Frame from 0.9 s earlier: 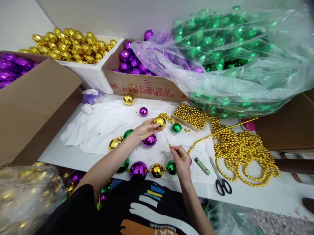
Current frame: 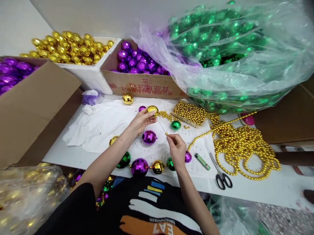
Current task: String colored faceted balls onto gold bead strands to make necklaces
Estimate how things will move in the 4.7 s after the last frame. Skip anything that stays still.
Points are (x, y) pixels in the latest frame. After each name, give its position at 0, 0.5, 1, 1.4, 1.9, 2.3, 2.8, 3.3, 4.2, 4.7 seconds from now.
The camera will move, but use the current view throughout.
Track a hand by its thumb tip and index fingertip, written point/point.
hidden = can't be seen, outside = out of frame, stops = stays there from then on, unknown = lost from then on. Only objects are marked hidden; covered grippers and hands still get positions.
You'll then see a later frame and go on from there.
gold faceted ball: (153, 112) (165, 124) (177, 130) (172, 131) (169, 132) (168, 133) (168, 132) (175, 133) (174, 143) (171, 141)
long thin needle: (161, 126) (168, 132) (177, 138) (167, 122) (164, 123) (163, 123) (163, 122) (172, 124) (196, 107) (196, 112)
left hand: (156, 112)/(154, 110) (163, 120)/(165, 114) (164, 119)/(166, 118) (162, 112)/(163, 111) (159, 112)/(160, 110) (158, 113)/(158, 110) (159, 113)/(158, 110) (173, 117)/(171, 120) (183, 140)/(187, 130) (173, 148)/(176, 143)
right hand: (168, 136)/(167, 138) (169, 134)/(169, 135) (179, 141)/(179, 142) (176, 140)/(176, 142) (173, 142)/(173, 143) (173, 142)/(172, 144) (172, 142)/(172, 144) (176, 141)/(179, 140) (191, 128)/(186, 130) (192, 131)/(189, 133)

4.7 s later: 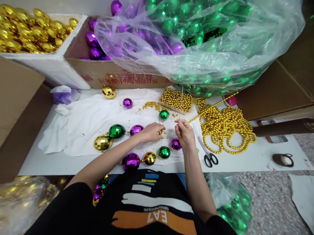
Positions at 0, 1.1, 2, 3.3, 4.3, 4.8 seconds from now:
gold faceted ball: (160, 132) (151, 131) stops
green faceted ball: (164, 114) (149, 103) (148, 106) (155, 118) (154, 124) (156, 126)
long thin needle: (182, 99) (160, 117) (156, 123) (148, 94) (180, 91) (180, 93)
left hand: (163, 138)/(165, 133) (146, 99)/(149, 100) (143, 103)/(150, 100) (154, 97)/(156, 100) unknown
right hand: (179, 119)/(177, 122) (167, 132)/(163, 132) (161, 135)/(158, 135) (164, 119)/(162, 116) (171, 112)/(170, 114) (172, 115)/(170, 115)

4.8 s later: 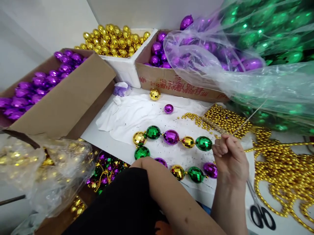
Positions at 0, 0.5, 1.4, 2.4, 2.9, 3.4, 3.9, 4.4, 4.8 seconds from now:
green faceted ball: (204, 143) (219, 145) (211, 151) (208, 152) (204, 154) stops
purple faceted ball: (169, 109) (169, 109) (169, 109) (169, 109) (173, 108) (179, 107) (176, 109) (176, 109) (179, 112)
long thin needle: (250, 117) (217, 127) (193, 130) (192, 131) (191, 131) (189, 130) stops
right hand: (228, 138)/(223, 136) (226, 139)/(223, 139) (206, 147)/(200, 147) (205, 149)/(200, 149) (204, 147)/(200, 146) (200, 148)/(197, 148) (199, 150)/(196, 148) (199, 150)/(195, 147) (197, 149)/(194, 147)

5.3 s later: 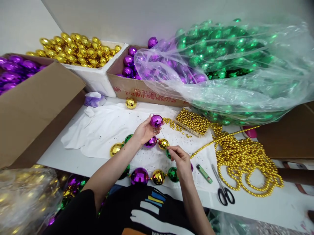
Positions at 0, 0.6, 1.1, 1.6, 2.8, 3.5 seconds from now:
gold faceted ball: (163, 144) (163, 144) (163, 144) (163, 144) (163, 144) (160, 154)
green faceted ball: (169, 153) (172, 144) (182, 139) (182, 140) (185, 148) (189, 170)
purple faceted ball: (156, 121) (167, 130) (179, 130) (178, 131) (183, 143) (173, 150)
necklace of colored balls and gold beads: (139, 177) (140, 177) (141, 176) (142, 176) (145, 177) (147, 180)
long thin needle: (163, 136) (164, 122) (178, 106) (185, 104) hidden hidden
left hand: (151, 116)/(161, 119) (166, 116)/(169, 118) (187, 112)/(186, 116) (193, 114)/(194, 115) (180, 136)/(187, 127) (188, 140)/(186, 136)
right hand: (169, 150)/(167, 148) (171, 138)/(173, 135) (185, 133)/(183, 127) (180, 126)/(179, 129) (189, 127)/(188, 132) (196, 129)/(194, 134)

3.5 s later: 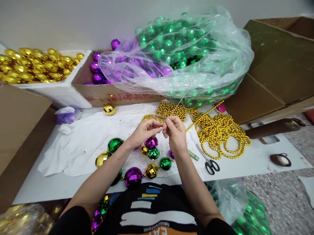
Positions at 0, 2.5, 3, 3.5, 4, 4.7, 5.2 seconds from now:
gold faceted ball: (145, 150) hidden hidden (70, 160) (101, 148) (126, 139) (126, 139)
green faceted ball: (153, 153) hidden hidden (72, 162) hidden hidden hidden
purple faceted ball: (151, 142) hidden hidden (78, 142) (128, 143) (143, 153) (146, 156)
necklace of colored balls and gold beads: (133, 177) hidden hidden (113, 177) (135, 176) (138, 176) (142, 173)

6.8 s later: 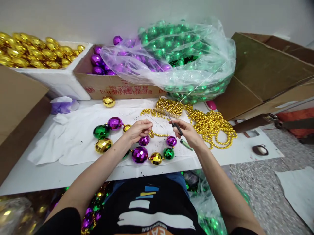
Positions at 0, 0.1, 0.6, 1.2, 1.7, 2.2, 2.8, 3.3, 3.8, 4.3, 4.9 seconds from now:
purple faceted ball: (144, 140) (144, 140) (140, 139) (139, 140) (143, 141) (136, 138) (137, 139) (137, 140) (138, 142) (138, 144) hidden
black-handled scissors: (174, 124) (175, 125) (199, 146) (195, 148) stops
left hand: (156, 125)/(150, 126) (155, 126)/(150, 127) (151, 124)/(146, 125) (150, 126)/(147, 128) (151, 130)/(149, 133) (149, 123)/(146, 125) (145, 132)/(146, 126) (144, 135)/(151, 134) (148, 138)/(153, 132) (149, 140)/(154, 134) (155, 128)/(150, 131)
right hand: (171, 127)/(169, 123) (172, 127)/(170, 123) (198, 148)/(198, 144) (177, 138)/(177, 140) (152, 128)/(154, 132) (149, 126)/(150, 130) (149, 131)/(152, 126) (151, 134)/(152, 137) (153, 136)/(154, 136) (153, 135)/(154, 137) (154, 135)/(151, 135)

